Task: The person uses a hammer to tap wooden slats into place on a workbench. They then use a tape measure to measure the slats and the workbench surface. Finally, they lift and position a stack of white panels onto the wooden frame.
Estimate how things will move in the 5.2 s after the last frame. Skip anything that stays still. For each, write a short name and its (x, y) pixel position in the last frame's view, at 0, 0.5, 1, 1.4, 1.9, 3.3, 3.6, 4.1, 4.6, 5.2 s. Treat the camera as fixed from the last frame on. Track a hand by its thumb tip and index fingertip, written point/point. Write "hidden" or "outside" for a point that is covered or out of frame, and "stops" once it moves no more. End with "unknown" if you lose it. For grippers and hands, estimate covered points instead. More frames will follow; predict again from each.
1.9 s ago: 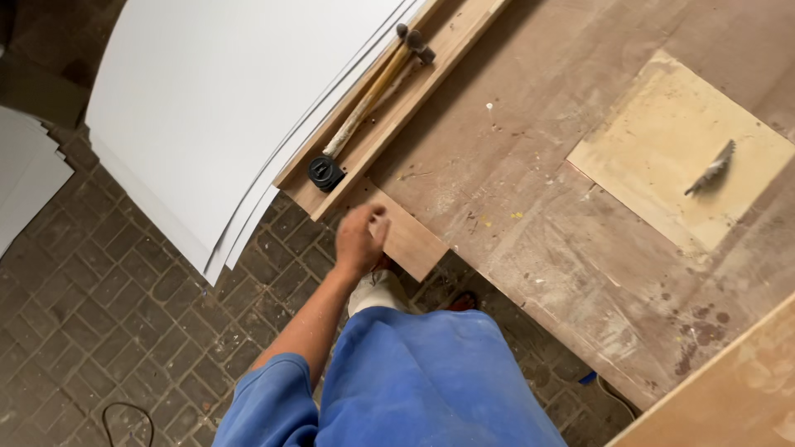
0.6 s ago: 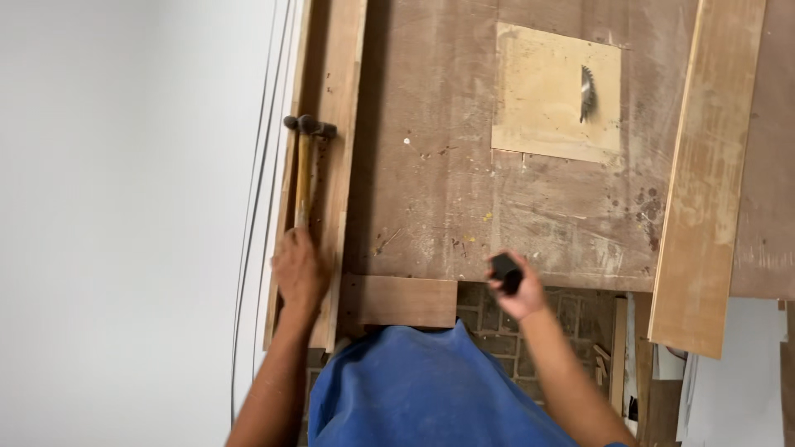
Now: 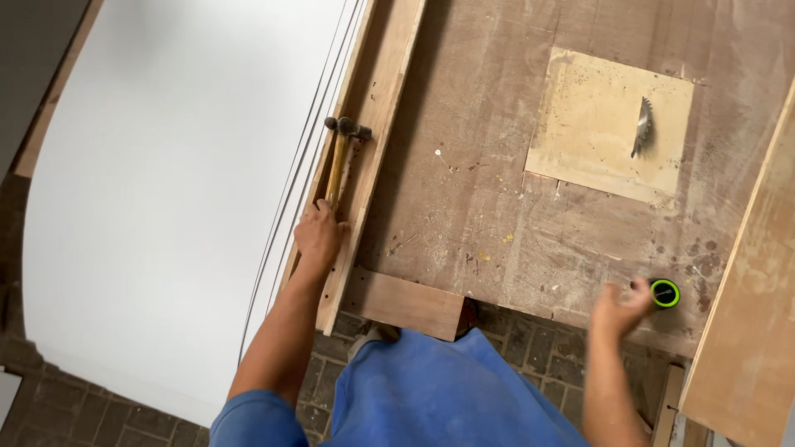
wooden-handled ball-peen hammer: (335, 178) (434, 217) (490, 333) (470, 325) (435, 345) (444, 284) (411, 284) (401, 278) (416, 276) (397, 269)
T-shaped wooden saw fence: (376, 87) (376, 87) (360, 141) (372, 94) (363, 81) (384, 146) (373, 149) (373, 142) stops
left hand: (351, 233)/(324, 215) (447, 266)/(436, 269) (308, 271)/(298, 268) (301, 268)/(295, 264) (290, 266)/(286, 259) (163, 333)/(204, 267) (145, 314)/(174, 258) (147, 308)/(177, 257) stops
right hand: (614, 294)/(637, 285) (447, 245)/(443, 236) (471, 352)/(473, 354) (449, 345)/(457, 352) (414, 359)/(425, 366) (431, 300)/(443, 290) (403, 291)/(408, 285) (393, 287)/(396, 285) (405, 282)/(407, 282) (387, 277)/(391, 282)

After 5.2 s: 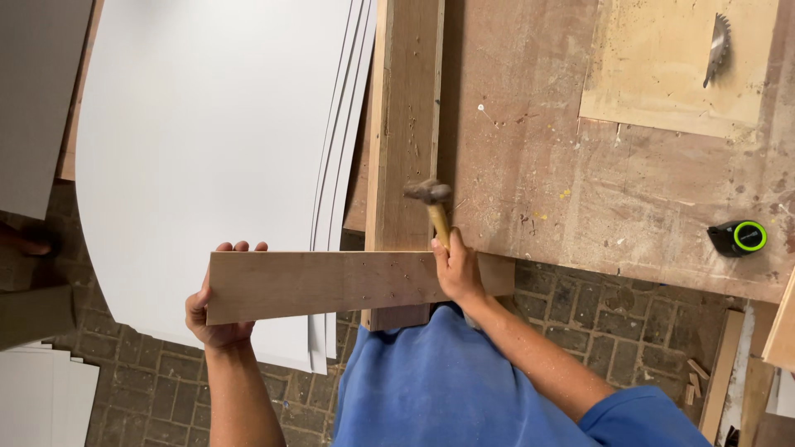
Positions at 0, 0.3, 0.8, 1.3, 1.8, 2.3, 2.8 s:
wooden-handled ball-peen hammer: (445, 238) (439, 234) (484, 81) (453, 110) (430, 111) (434, 113) (448, 118)
T-shaped wooden saw fence: (407, 99) (409, 92) (414, 51) (403, 74) (402, 82) (403, 69) (405, 55)
left hand: (209, 299)/(227, 249) (204, 302)/(223, 250) (213, 291)/(219, 268) (221, 277)/(211, 278) (222, 283)/(208, 286) (225, 281)/(204, 286) (222, 276)/(209, 286)
right hand: (437, 248)/(440, 253) (435, 249)/(441, 255) (481, 81)/(477, 81) (450, 114)/(449, 119) (427, 103)/(429, 112) (430, 109)/(433, 115) (445, 129)/(448, 117)

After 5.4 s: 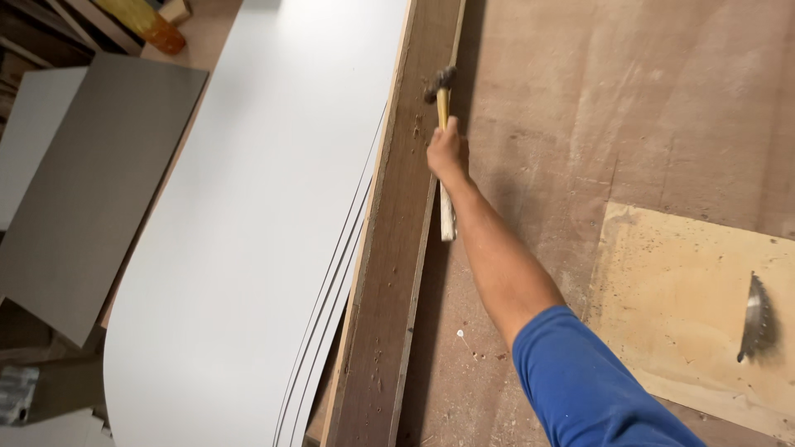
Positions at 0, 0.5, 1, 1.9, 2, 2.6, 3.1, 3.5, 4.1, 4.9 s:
wooden-handled ball-peen hammer: (445, 143) (498, 418) outside outside outside outside outside outside outside outside
T-shaped wooden saw fence: hidden hidden outside (469, 366) (486, 369) (565, 386) (558, 381) (453, 349) (443, 398) (457, 362)
right hand: (437, 137)/(443, 128) (473, 437)/(479, 415) outside outside outside outside outside outside outside outside

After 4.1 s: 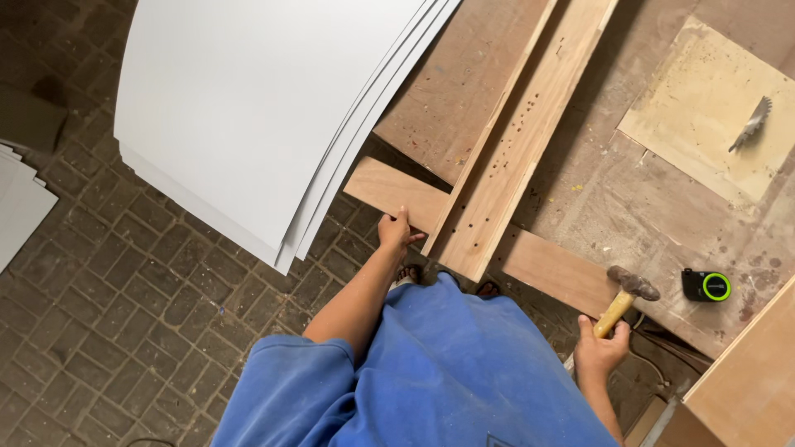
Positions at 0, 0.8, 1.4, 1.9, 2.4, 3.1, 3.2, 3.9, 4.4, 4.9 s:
wooden-handled ball-peen hammer: (601, 329) (580, 332) (589, 332) (595, 328) (558, 315) (527, 280) (525, 282) (530, 290) (721, 351) (756, 348)
T-shaped wooden saw fence: (528, 112) (545, 92) (545, 91) (547, 87) (510, 85) (489, 64) (482, 68) (476, 85) (512, 38) (565, 3)
stack of long white panels: (261, 75) (261, 75) (261, 75) (273, 11) (279, 29) (284, 14) (279, 19) outside stops
left hand: (404, 210)/(403, 224) (399, 219)/(395, 226) (296, 217)/(340, 206) (284, 201)/(299, 206) (271, 197)/(285, 202) (288, 195)/(306, 200) (294, 197)/(309, 201) (348, 186)/(372, 184) (366, 201)/(350, 197) (516, 181)/(507, 164)
right hand: (587, 318)/(604, 327) (567, 318)/(589, 318) (575, 320)/(589, 320) (576, 318)/(591, 316) (540, 316)/(551, 311) (509, 284)/(527, 272) (510, 285)/(527, 273) (513, 294)/(527, 281) (721, 342)/(739, 341) (697, 300)/(737, 282)

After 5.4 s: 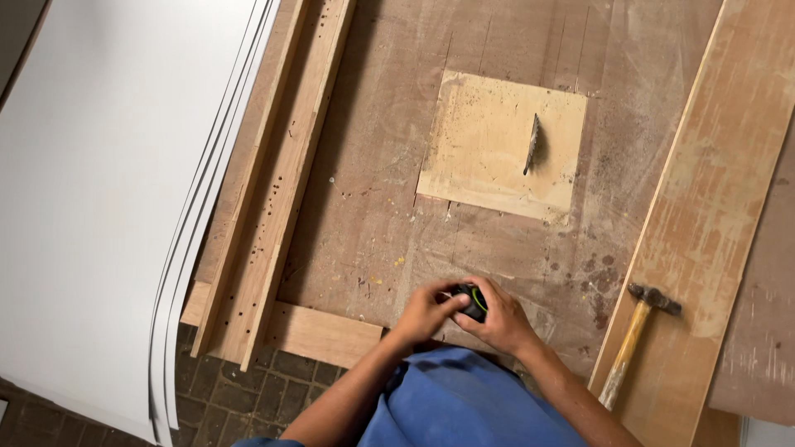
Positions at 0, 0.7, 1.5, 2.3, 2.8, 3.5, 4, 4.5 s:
black and green tape measure: (468, 302) (706, 304) (692, 184) hidden hidden (440, 386) (314, 402) (278, 358)
T-shaped wooden saw fence: (288, 137) (288, 137) (292, 124) (305, 128) (293, 103) (289, 141) stops
left hand: (470, 305)/(469, 292) (260, 172)/(270, 178) (298, 206)/(289, 201) (314, 206)/(302, 208) (304, 197)/(296, 192) (213, 432)/(223, 415) (250, 416)/(264, 408) (217, 388)/(244, 371)
right hand: (456, 331)/(466, 292) (675, 312)/(673, 280) (686, 192)/(675, 177) unknown

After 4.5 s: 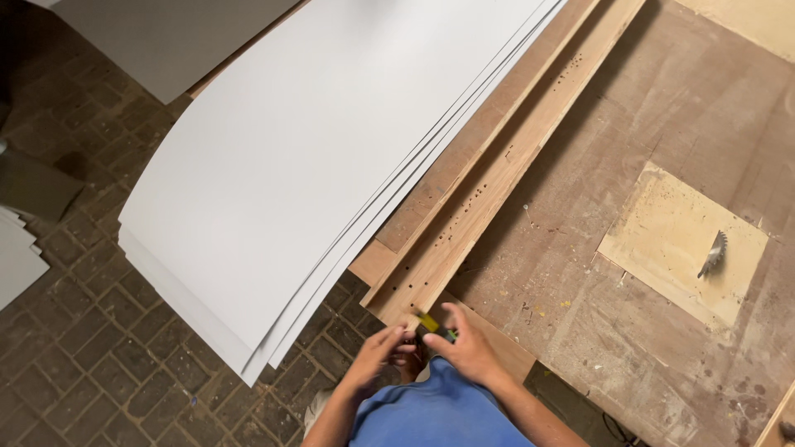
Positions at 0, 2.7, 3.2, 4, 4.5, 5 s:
black and green tape measure: (440, 335) (522, 332) stops
stack of long white panels: (342, 130) (323, 137) (314, 125) (309, 137) (310, 121) (316, 112)
left hand: (400, 337)/(411, 333) (58, 306)/(84, 324) unknown
right hand: (427, 342)/(445, 311) (273, 299)/(307, 309) (269, 289)/(282, 295) (253, 318)/(277, 314) (251, 338)/(270, 333) (262, 313)/(278, 308)

